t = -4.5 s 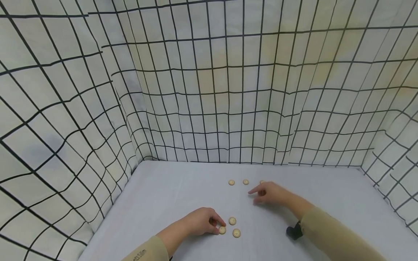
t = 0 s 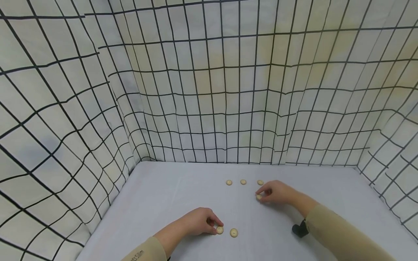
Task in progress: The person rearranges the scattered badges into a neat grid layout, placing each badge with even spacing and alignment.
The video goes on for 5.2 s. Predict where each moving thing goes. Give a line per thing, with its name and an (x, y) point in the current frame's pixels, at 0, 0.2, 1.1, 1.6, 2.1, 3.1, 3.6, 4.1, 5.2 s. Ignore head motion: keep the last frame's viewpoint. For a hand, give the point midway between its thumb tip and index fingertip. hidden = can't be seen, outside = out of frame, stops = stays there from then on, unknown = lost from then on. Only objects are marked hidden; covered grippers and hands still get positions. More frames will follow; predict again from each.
right hand: (249, 198) (251, 196) (254, 194) (254, 193) (254, 193) (254, 193) (251, 197) (241, 210) (225, 232)

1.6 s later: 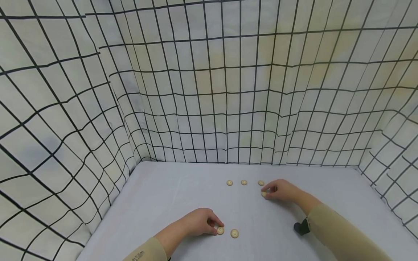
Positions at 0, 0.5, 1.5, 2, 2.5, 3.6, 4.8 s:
right hand: (254, 194) (254, 193) (254, 193) (252, 198) (242, 210) (225, 232) (226, 233)

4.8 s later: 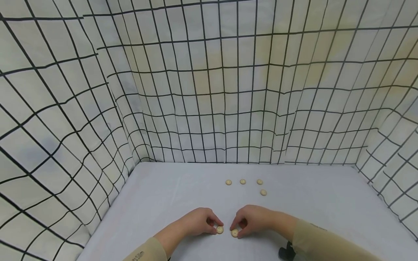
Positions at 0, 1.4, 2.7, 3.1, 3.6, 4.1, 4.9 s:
round cream badge: (234, 233) (243, 207) (244, 192) stops
right hand: (226, 232) (234, 208) (235, 193) (236, 192) (235, 191) (238, 187) (249, 187)

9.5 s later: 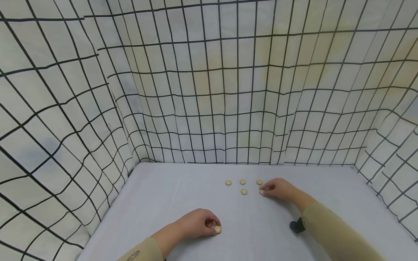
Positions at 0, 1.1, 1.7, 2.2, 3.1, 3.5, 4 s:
round cream badge: (217, 229) (221, 205) (224, 194) (225, 192) stops
left hand: (210, 229) (213, 205) (216, 194) (218, 192) stops

